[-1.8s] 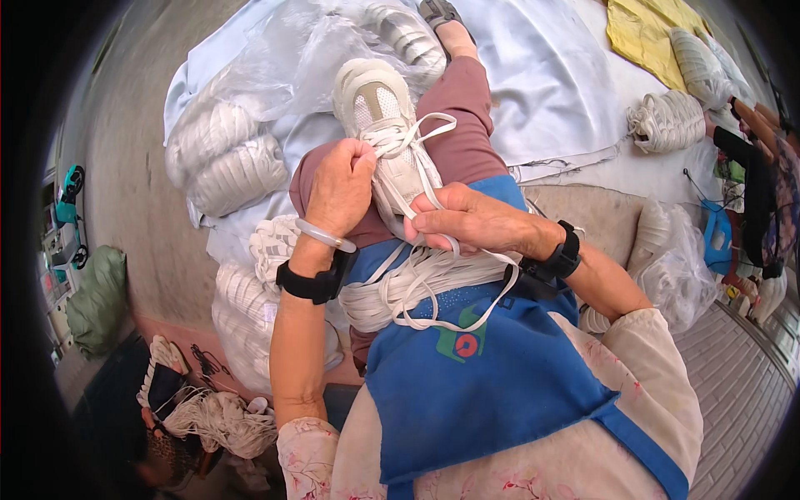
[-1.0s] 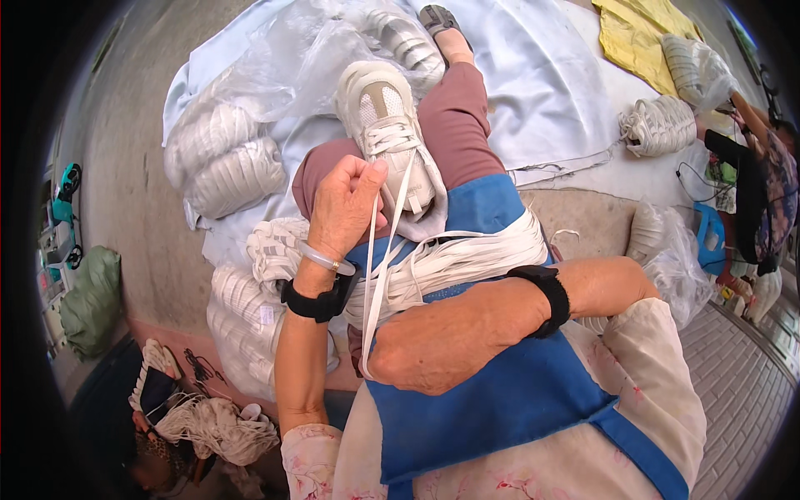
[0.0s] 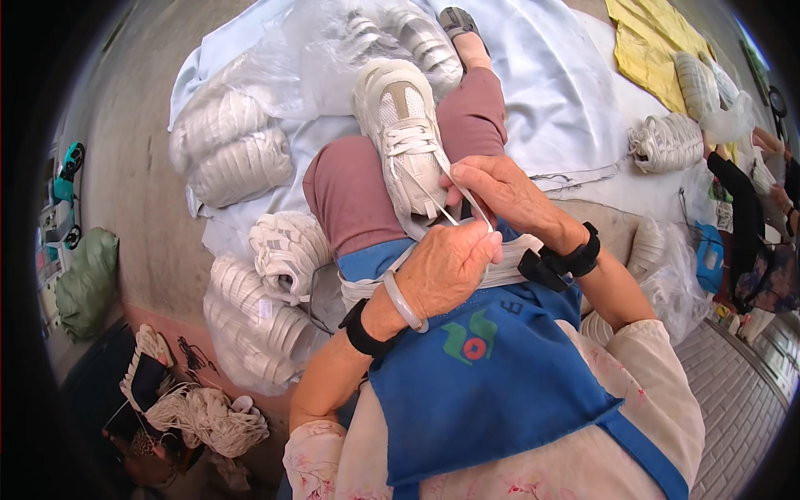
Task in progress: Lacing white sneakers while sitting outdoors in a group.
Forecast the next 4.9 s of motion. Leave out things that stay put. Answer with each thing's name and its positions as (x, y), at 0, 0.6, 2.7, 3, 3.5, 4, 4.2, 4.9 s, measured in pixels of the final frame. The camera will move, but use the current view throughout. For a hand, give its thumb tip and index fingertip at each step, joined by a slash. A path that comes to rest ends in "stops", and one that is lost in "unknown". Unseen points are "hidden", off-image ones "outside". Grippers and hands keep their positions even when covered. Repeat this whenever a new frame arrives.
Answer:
left hand: (499, 237)/(489, 257) (396, 154)/(386, 165) (132, 348)/(130, 334) (114, 360)/(113, 355) (221, 223)/(230, 201) (371, 174)/(368, 168) (360, 164)/(359, 149) (370, 180)/(371, 179)
right hand: (452, 177)/(454, 191) (438, 187)/(435, 206) (517, 130)/(514, 139) (526, 160)/(529, 167) (473, 155)/(473, 140) (466, 143)/(472, 145) (480, 138)/(483, 134) (528, 188)/(525, 178)

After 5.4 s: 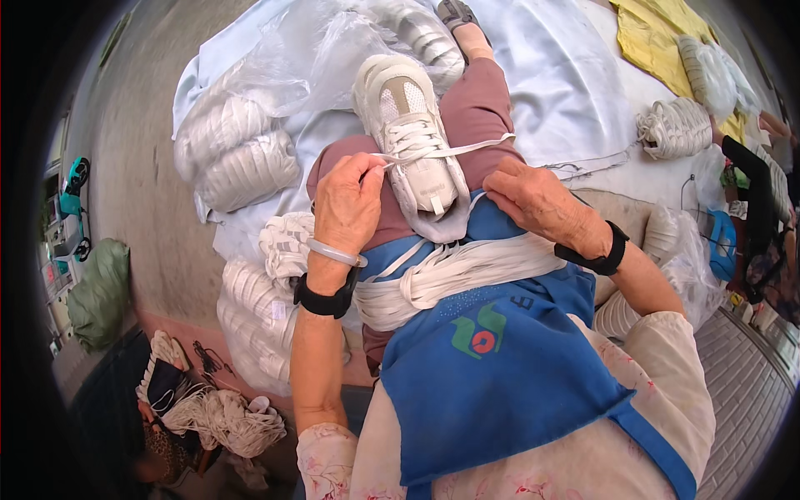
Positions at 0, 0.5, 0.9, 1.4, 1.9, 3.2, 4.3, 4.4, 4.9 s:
left hand: (376, 168)/(378, 163) (377, 160)/(377, 162) (379, 163)/(378, 167) (384, 168)/(381, 168) (377, 173)/(371, 163) (388, 170)/(392, 159) (409, 177)/(408, 162) (412, 180)/(410, 166) (407, 184)/(407, 174)
right hand: (497, 196)/(500, 192) (494, 198)/(499, 194) (473, 158)/(473, 157) (461, 144)/(458, 146) (455, 142)/(456, 143) (446, 168)/(447, 152) (436, 169)/(435, 159) (431, 188)/(431, 175) (450, 188)/(450, 179)

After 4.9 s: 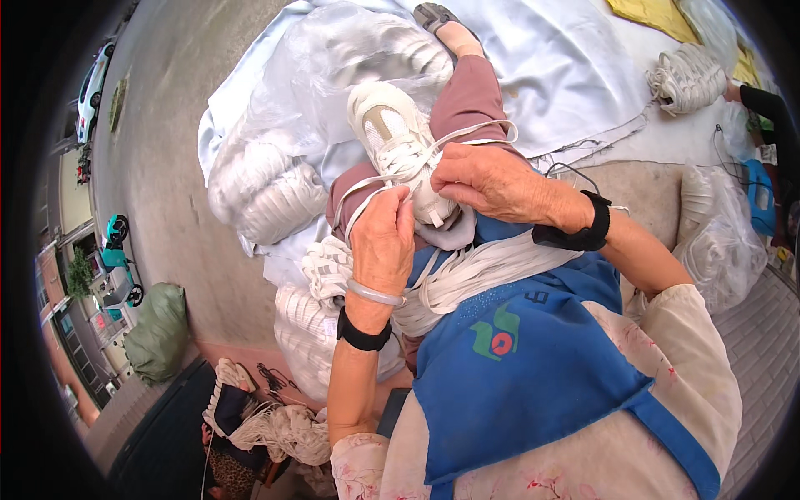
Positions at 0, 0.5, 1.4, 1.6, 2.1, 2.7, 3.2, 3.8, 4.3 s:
right hand: (446, 200)/(445, 191) (431, 177)/(425, 168) (426, 176)/(423, 166) (425, 178)/(424, 166) (426, 176)/(426, 166) (428, 176)/(429, 167) (431, 180)/(430, 170) (430, 180)/(430, 168) (468, 166)/(470, 157)

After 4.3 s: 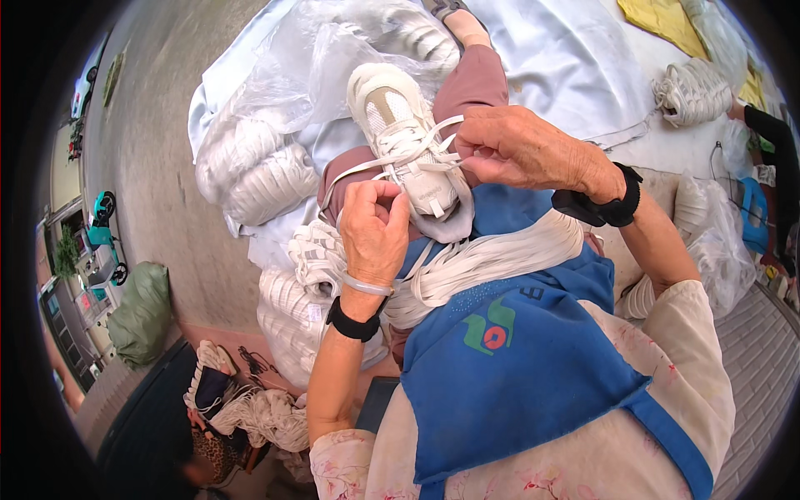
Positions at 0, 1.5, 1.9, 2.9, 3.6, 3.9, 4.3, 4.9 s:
left hand: (400, 196)/(391, 187) (404, 169)/(399, 169) (403, 169)/(398, 169) (409, 170)/(401, 164) (393, 178)/(382, 178) (343, 193)/(346, 215) (288, 189)/(302, 208) (195, 342)/(202, 350)
right hand: (475, 158)/(477, 149) (433, 161)/(433, 156) (437, 168)/(437, 164) (433, 164)/(422, 152) (448, 179)/(444, 167) (459, 196)/(463, 188) (419, 172)/(435, 188) (714, 133)/(713, 142)

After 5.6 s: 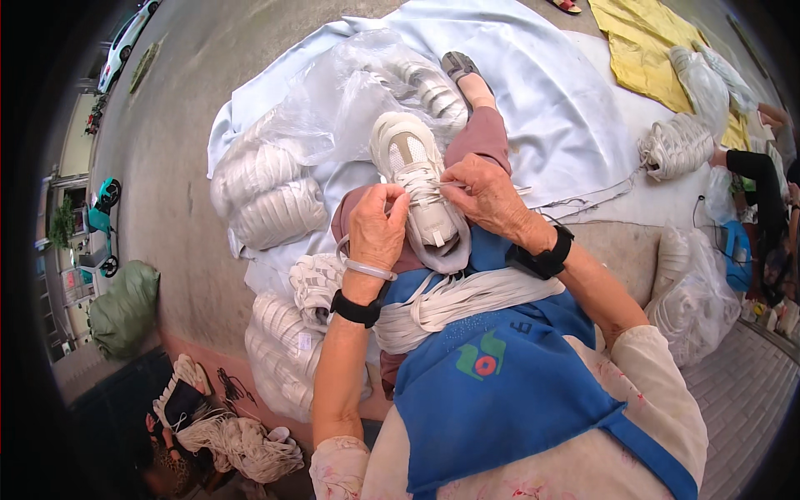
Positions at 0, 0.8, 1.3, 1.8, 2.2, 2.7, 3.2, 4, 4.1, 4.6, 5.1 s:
left hand: (406, 198)/(399, 195) (404, 197)/(402, 193) (398, 208)/(394, 206) (401, 214)/(392, 217) (417, 224)/(411, 214) (408, 214)/(404, 200) (409, 214)/(408, 206) (412, 214)/(405, 207) (413, 214)/(406, 207) (417, 213)/(411, 206) (422, 204)/(425, 193)
right hand: (446, 188)/(448, 179) (439, 204)/(439, 193) (456, 186)/(461, 188) (455, 204)/(459, 202) (453, 212)/(461, 207) (435, 202)/(442, 198) (447, 209)/(443, 200) (445, 209)/(440, 195) (448, 212)/(444, 197) (443, 201)/(435, 205) (445, 194)/(441, 192)

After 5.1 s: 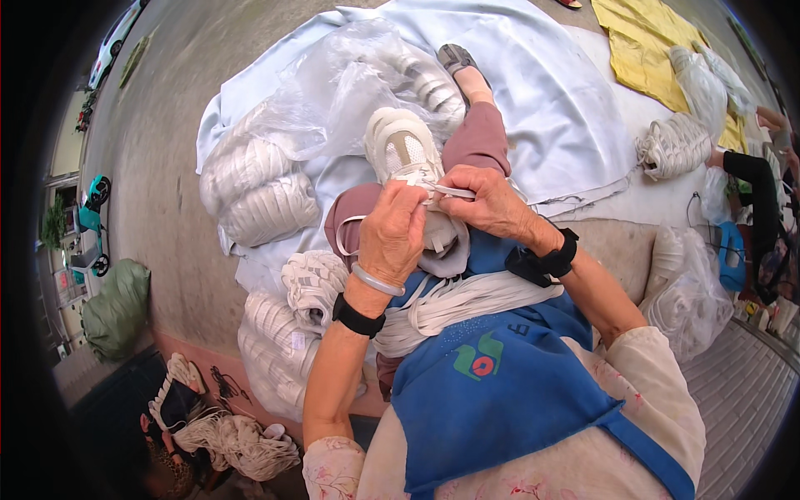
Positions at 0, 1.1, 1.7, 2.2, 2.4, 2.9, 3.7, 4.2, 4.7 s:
left hand: (420, 208)/(423, 197) (387, 222)/(382, 218) (304, 247)/(301, 238) (357, 238)/(349, 220) (392, 225)/(386, 213) (379, 190)/(376, 188) (400, 203)/(391, 197) (402, 213)/(404, 204) (397, 217)/(398, 209)
right hand: (444, 197)/(439, 195) (427, 193)/(420, 191) (426, 208)/(422, 198) (455, 214)/(459, 203) (462, 214)/(462, 204) (472, 220)/(463, 211) (469, 208)/(468, 202) (454, 203)/(471, 208) (453, 213)/(462, 208)

